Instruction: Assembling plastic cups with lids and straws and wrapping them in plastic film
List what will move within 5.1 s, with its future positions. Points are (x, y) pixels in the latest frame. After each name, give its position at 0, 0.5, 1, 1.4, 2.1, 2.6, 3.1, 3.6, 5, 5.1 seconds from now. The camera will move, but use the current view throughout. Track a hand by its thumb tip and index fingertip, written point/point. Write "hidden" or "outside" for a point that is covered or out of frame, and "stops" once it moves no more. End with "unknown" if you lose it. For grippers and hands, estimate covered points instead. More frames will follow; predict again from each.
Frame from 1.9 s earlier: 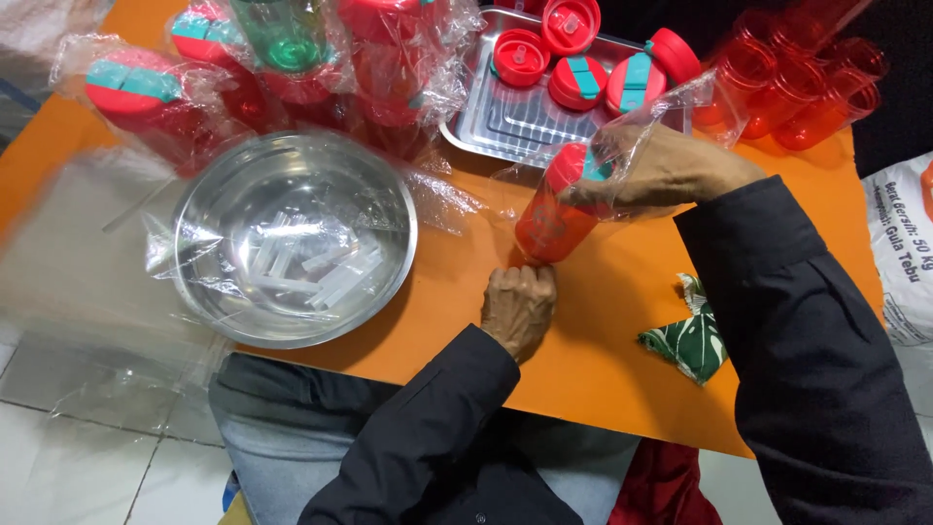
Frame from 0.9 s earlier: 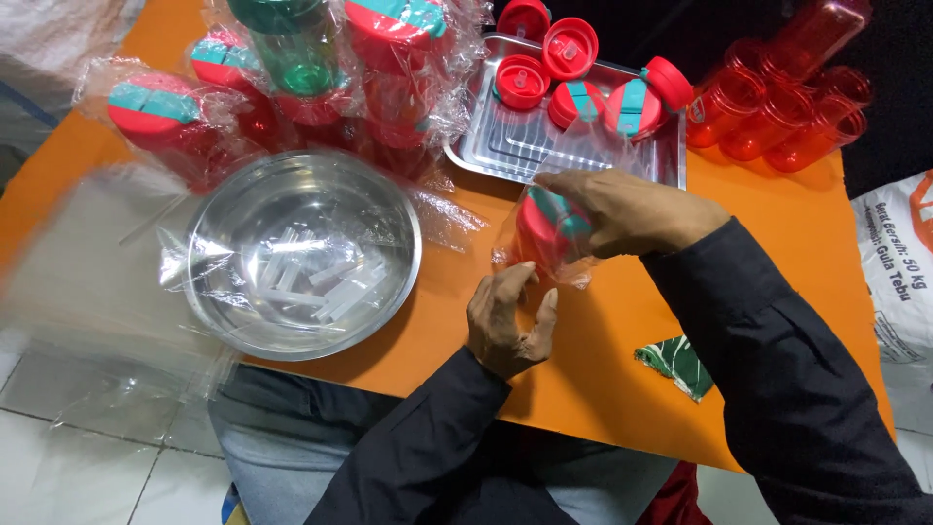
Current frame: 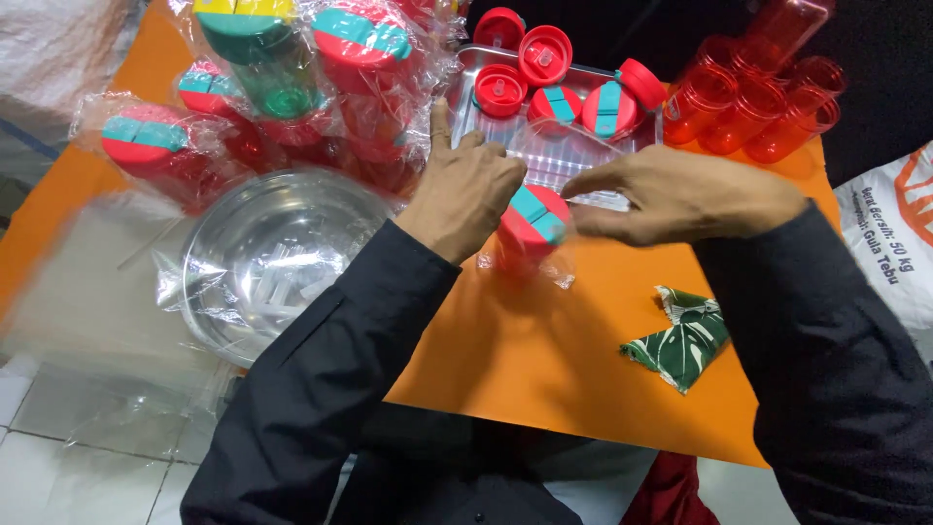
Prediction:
red cup with red and teal lid: (529, 230) (529, 230) (529, 230) (529, 230) (512, 246) (519, 251) (521, 256) (530, 246) (534, 253) (534, 253)
left hand: (481, 179)/(495, 195) (458, 176)/(482, 186) (484, 197)/(472, 202) (474, 182)/(484, 210) (490, 304)/(482, 296) (473, 284)/(472, 284) (474, 282)/(471, 283) (471, 288)/(469, 280) (512, 233)/(503, 210) (504, 222)/(486, 204)
right hand: (565, 222)/(569, 188) (628, 177)/(648, 218) (613, 234)/(613, 221) (584, 194)/(579, 187) (538, 262)/(554, 231) (552, 269)/(571, 245) (566, 275)/(541, 224) (532, 210)/(573, 226) (631, 217)/(627, 218) (636, 215)/(634, 225)

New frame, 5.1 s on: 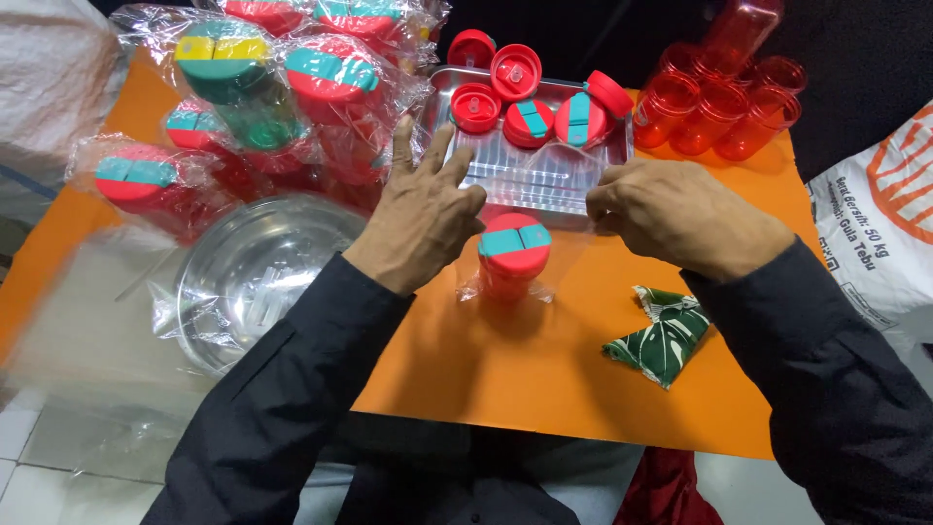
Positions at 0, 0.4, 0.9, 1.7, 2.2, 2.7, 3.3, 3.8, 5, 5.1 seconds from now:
red cup with red and teal lid: (512, 257) (512, 257) (512, 257) (492, 256) (489, 257) (489, 255) (487, 255) (488, 257) (489, 250) (492, 249)
clear plastic bag: (528, 225) (522, 234) (512, 234) (495, 252) (494, 261) (494, 261) (498, 260) (493, 262) (490, 253) (493, 251)
left hand: (481, 231)/(463, 214) (468, 224)/(453, 220) (466, 217)/(465, 143) (483, 244)/(478, 216) (447, 253)/(468, 237) (469, 256)/(448, 239) (465, 264)/(454, 238) (447, 265)/(446, 238) (456, 259)/(458, 235) (455, 259)/(453, 227)
right hand: (604, 217)/(604, 226) (616, 220)/(590, 202) (544, 286)/(568, 180) (519, 244)/(519, 212) (532, 252)/(530, 252) (540, 250)/(531, 259) (545, 265)/(558, 244) (543, 274)/(543, 272) (478, 289)/(482, 201) (475, 286)/(488, 197)

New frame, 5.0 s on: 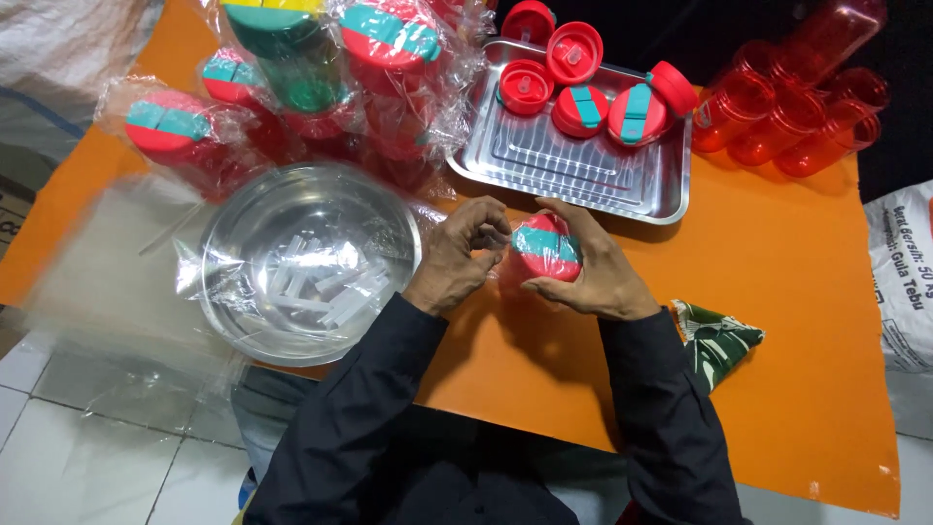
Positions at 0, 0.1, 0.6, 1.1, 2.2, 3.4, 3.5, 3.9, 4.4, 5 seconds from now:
red cup with red and teal lid: (542, 254) (545, 252) (542, 250) (549, 258) (550, 259) (537, 251) (533, 258) (489, 268) (413, 257) outside
clear plastic bag: (538, 254) (541, 252) (539, 246) (547, 255) (550, 250) (541, 239) (536, 247) (493, 257) (420, 245) outside
left hand: (500, 254)/(508, 231) (501, 255)/(504, 223) (550, 277)/(515, 236) (554, 277)/(540, 220) (573, 284)/(525, 231) (557, 278)/(511, 212) (561, 287)/(505, 222) (518, 297)/(466, 229) (416, 262)/(385, 220) outside
right hand: (522, 291)/(538, 198) (519, 287)/(545, 194) (511, 263)/(572, 212) (555, 317)/(592, 233) (555, 298)/(591, 234) (573, 283)/(575, 244) (579, 296)/(573, 247) (531, 289)/(529, 239) (463, 287)/(462, 237) (284, 102)/(221, 6)

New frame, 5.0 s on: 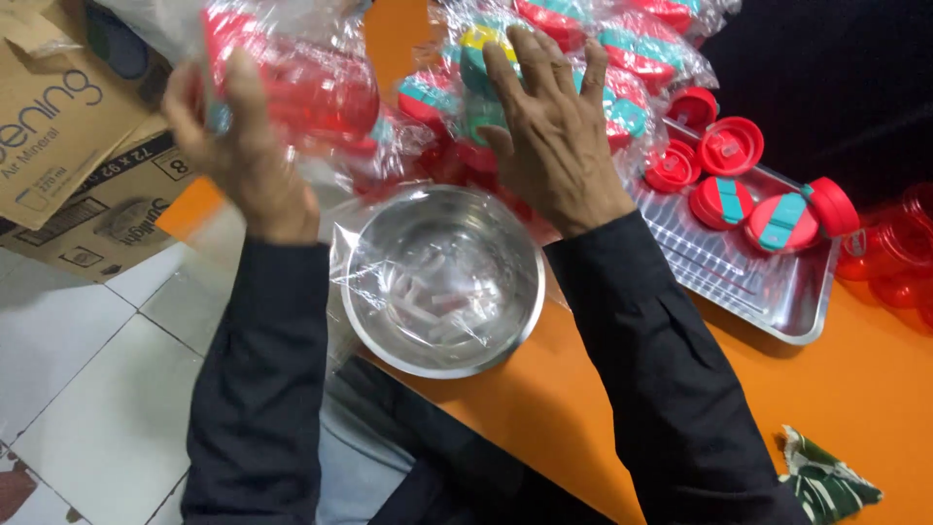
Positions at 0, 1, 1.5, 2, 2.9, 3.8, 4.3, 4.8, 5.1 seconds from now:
red cup with red and teal lid: (289, 85) (430, 55) (428, 53) (440, 43) stops
clear plastic bag: (292, 80) (430, 55) (428, 53) (444, 37) stops
left hand: (241, 57)/(192, 51) (465, 48)/(410, 1) (459, 86)/outside (453, 103)/outside (644, 265)/(682, 224) (800, 386)/(854, 346) (805, 378)/(855, 351) (813, 365)/(854, 346) (797, 373)/(849, 347)
right hand: (491, 133)/(489, 48) (515, 97)/(500, 49) (514, 105)/(501, 54) (508, 111)/(501, 52) (656, 228)/(660, 227) (847, 359)/(843, 370) (922, 349)/outside outside outside

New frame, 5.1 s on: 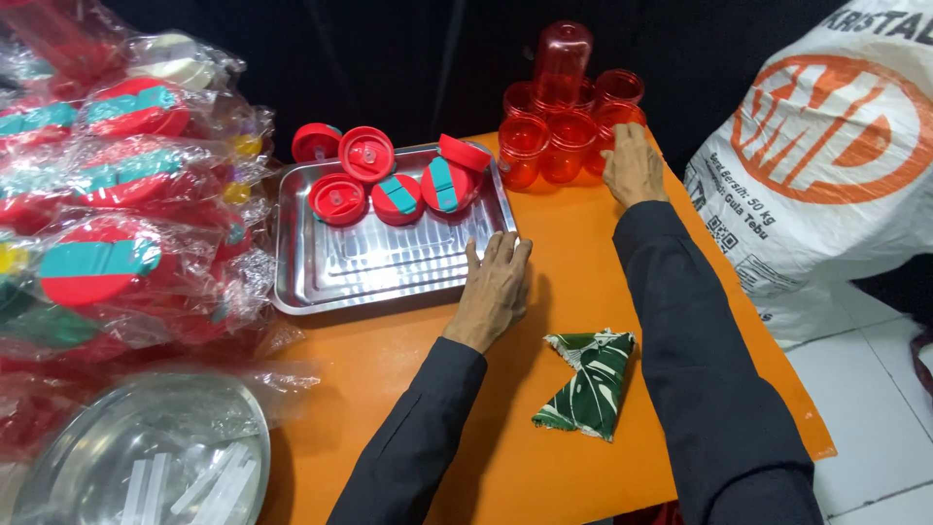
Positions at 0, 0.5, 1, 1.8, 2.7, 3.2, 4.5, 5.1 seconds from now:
translucent red cup without lid: (615, 137) (621, 157) (555, 266) (399, 340) (382, 359) (384, 349) (380, 327) (376, 342)
green and white leaf-print cloth: (588, 384) (588, 384) (588, 384) (582, 376) (374, 349) (374, 348) (364, 344) (377, 327)
left hand: (519, 291)/(527, 248) (516, 315)/(524, 257) (525, 337)/(501, 288) (427, 349)/(377, 310) (360, 327)/(393, 308) (369, 327)/(388, 320) (348, 319)/(371, 304) (377, 323)/(381, 312)
right hand: (603, 149)/(612, 130) (620, 158)/(632, 156) (556, 276)/(568, 272) (536, 397)/(564, 334) (381, 363)/(361, 319) (391, 342)/(381, 297) (342, 387)/(347, 326) (372, 352)/(378, 293)

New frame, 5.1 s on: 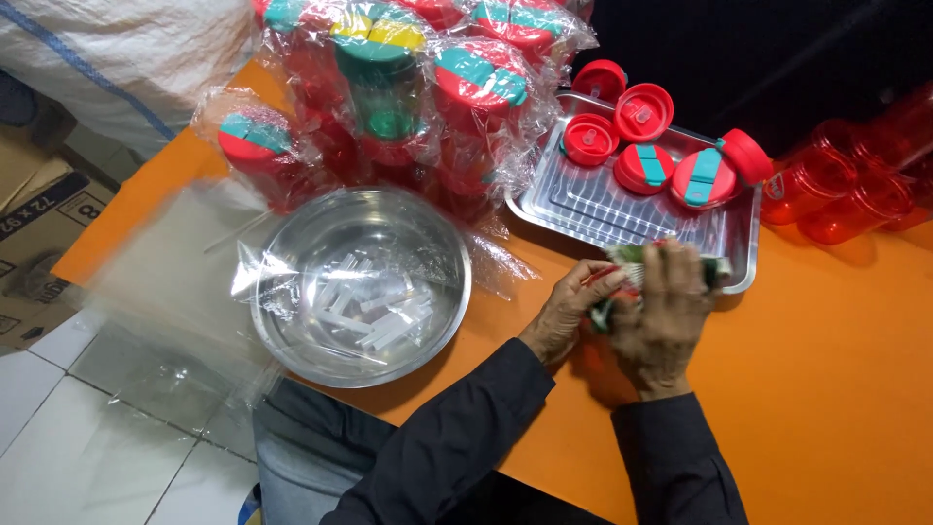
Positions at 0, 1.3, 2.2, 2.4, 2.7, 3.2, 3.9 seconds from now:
translucent red cup without lid: (612, 289) (598, 287) (601, 306) (612, 307) (603, 289) (599, 287) (611, 301)
green and white leaf-print cloth: (649, 277) (612, 298) (608, 298) (639, 298) (598, 309) (602, 300) (641, 273)
left hand: (623, 274)/(619, 266) (606, 264)/(593, 254) (619, 269)/(624, 266) (633, 281)/(638, 274) (608, 255)/(614, 254) (603, 251)/(608, 253) (612, 266)/(639, 271)
right hand: (613, 296)/(647, 248) (623, 293)/(633, 277) (612, 289)/(634, 247) (663, 268)/(644, 236) (589, 309)/(613, 265) (592, 308)/(639, 268) (649, 291)/(659, 253)

